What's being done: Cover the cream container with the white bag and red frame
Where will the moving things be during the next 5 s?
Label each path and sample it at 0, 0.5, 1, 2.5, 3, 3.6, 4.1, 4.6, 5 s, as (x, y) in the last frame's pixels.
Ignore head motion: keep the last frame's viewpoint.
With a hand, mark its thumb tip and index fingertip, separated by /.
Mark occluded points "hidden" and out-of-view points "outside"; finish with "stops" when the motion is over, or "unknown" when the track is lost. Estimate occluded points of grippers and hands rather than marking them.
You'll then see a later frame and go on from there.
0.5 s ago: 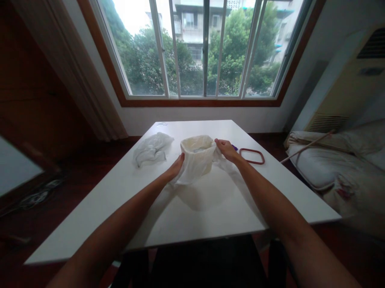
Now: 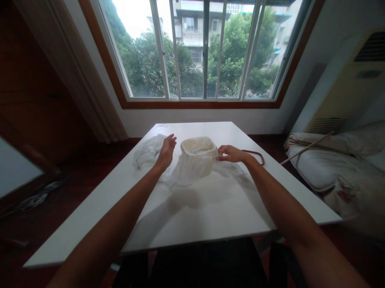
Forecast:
thin white plastic liner bag: (194, 164) (199, 164) (200, 162) (199, 162) (200, 164) (199, 172) stops
red rectangular frame: (253, 158) (253, 158) (253, 158) (253, 158) (253, 158) (248, 147) (195, 141) (199, 149) (199, 148)
left hand: (176, 141)/(177, 137) (198, 157)/(200, 155) (194, 141)/(195, 142) unknown
right hand: (217, 160)/(222, 160) (212, 150)/(210, 150) (210, 135)/(207, 137) (201, 168)/(198, 150) (209, 175)/(203, 158) (240, 146)/(239, 145) (205, 149)/(201, 149) (217, 144)/(214, 147) (214, 148)/(212, 146)

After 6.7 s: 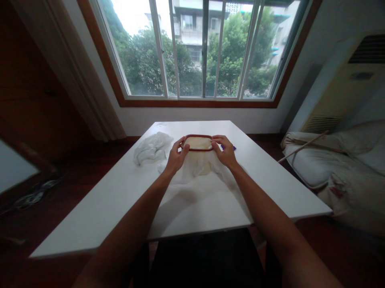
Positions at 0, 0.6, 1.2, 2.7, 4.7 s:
left hand: (188, 143)/(185, 137) (190, 145)/(186, 141) (191, 148)/(187, 143) (190, 145)/(189, 142) (202, 168)/(186, 149)
right hand: (213, 142)/(210, 142) (213, 142)/(211, 134) (217, 150)/(218, 150) (215, 140)/(209, 139) unknown

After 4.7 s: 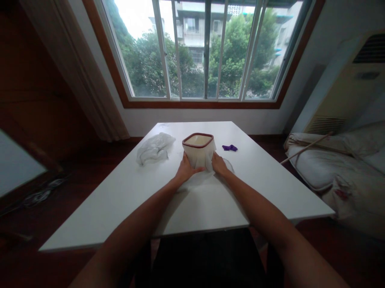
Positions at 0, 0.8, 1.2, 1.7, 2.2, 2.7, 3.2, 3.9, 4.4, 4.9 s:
red rectangular frame: (198, 141) (203, 141) (206, 141) (204, 141) (202, 140) (204, 143) (203, 147) (202, 145) stops
left hand: (203, 169)/(188, 149) (191, 163)/(193, 162) (203, 169)/(206, 170) (188, 153)/(184, 150) (199, 159)/(193, 148) (196, 158)/(191, 156) (203, 166)/(194, 151) (187, 157)/(187, 155) (182, 152)/(178, 147) (196, 161)/(186, 145)

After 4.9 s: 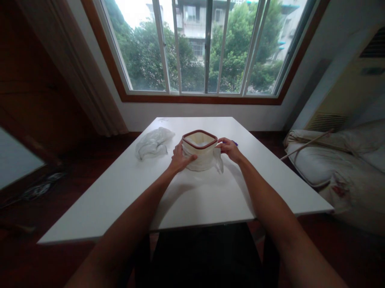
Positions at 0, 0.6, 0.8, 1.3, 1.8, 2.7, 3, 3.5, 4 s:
cream plastic container: (199, 150) (199, 151) (199, 152) (198, 150) (198, 150) (195, 150) (183, 149) (164, 139) (159, 131)
thin white plastic liner bag: (202, 158) (200, 159) (200, 160) (197, 159) (197, 160) (193, 160) (181, 159) (167, 147) (161, 138)
red rectangular frame: (200, 139) (200, 140) (199, 141) (199, 139) (198, 139) (195, 138) (183, 136) (163, 127) (158, 123)
crumpled white plastic bag: (154, 143) (154, 143) (154, 143) (154, 144) (156, 149) (152, 152) (145, 152) (133, 156) (135, 159)
left hand: (196, 157)/(186, 140) (197, 157)/(187, 142) (195, 156)/(186, 141) (161, 150)/(151, 142) (146, 147)/(147, 152) (157, 150)/(152, 146) (159, 151)/(155, 147) (156, 151)/(153, 151) (162, 147)/(155, 146)
right hand: (219, 149)/(218, 144) (206, 157)/(207, 148) (206, 157)/(207, 148) (208, 151)/(214, 134) (208, 150)/(209, 140) (206, 150)/(206, 141) (194, 148)/(192, 140) (169, 137)/(172, 128) (162, 131)/(168, 122)

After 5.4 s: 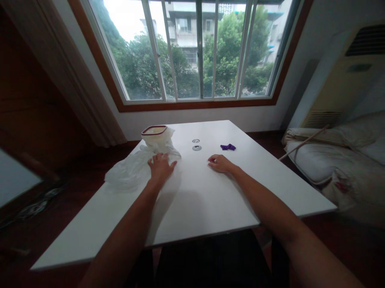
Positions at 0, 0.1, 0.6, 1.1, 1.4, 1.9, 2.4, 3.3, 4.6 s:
cream plastic container: (156, 139) (156, 139) (156, 139) (156, 139) (156, 139) (156, 137) (192, 141) (202, 154) (196, 150)
thin white plastic liner bag: (160, 144) (160, 144) (160, 144) (160, 144) (160, 144) (166, 144) (188, 144) (200, 161) (196, 159)
red rectangular frame: (155, 130) (155, 130) (155, 130) (155, 130) (155, 130) (155, 130) (193, 137) (205, 151) (199, 147)
left hand: (175, 161)/(169, 155) (183, 162)/(179, 159) (189, 164)/(186, 168) (189, 165)/(187, 169) (188, 163)/(187, 168) (166, 136)/(161, 132) (189, 150)/(195, 148) (206, 171)/(191, 147) (198, 163)/(184, 142)
right hand: (210, 164)/(209, 162) (210, 165)/(209, 162) (210, 161)/(211, 163) (209, 164)/(212, 166) (210, 164)/(212, 166) (211, 159)/(214, 163) (214, 154)/(215, 156) (215, 149)/(215, 153) (204, 158)/(203, 156)

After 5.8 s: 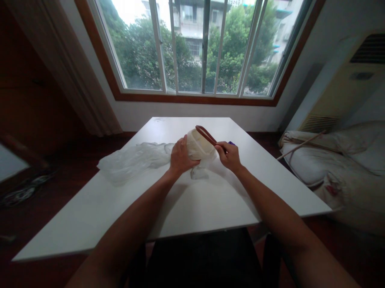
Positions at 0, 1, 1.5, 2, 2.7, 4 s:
thin white plastic liner bag: (200, 152) (203, 154) (200, 151) (203, 152) (206, 151) (214, 134)
red rectangular frame: (208, 138) (238, 148) (243, 154) (250, 153) stops
left hand: (199, 159)/(186, 135) (199, 159)/(183, 136) (198, 156)/(178, 137) (198, 161)/(186, 139) (178, 153)/(177, 154) (220, 152)/(228, 152)
right hand: (216, 147)/(214, 148) (234, 153)/(236, 155) (238, 158)/(240, 159) (215, 155)/(216, 150) (227, 142)/(227, 146) (227, 145)/(233, 128)

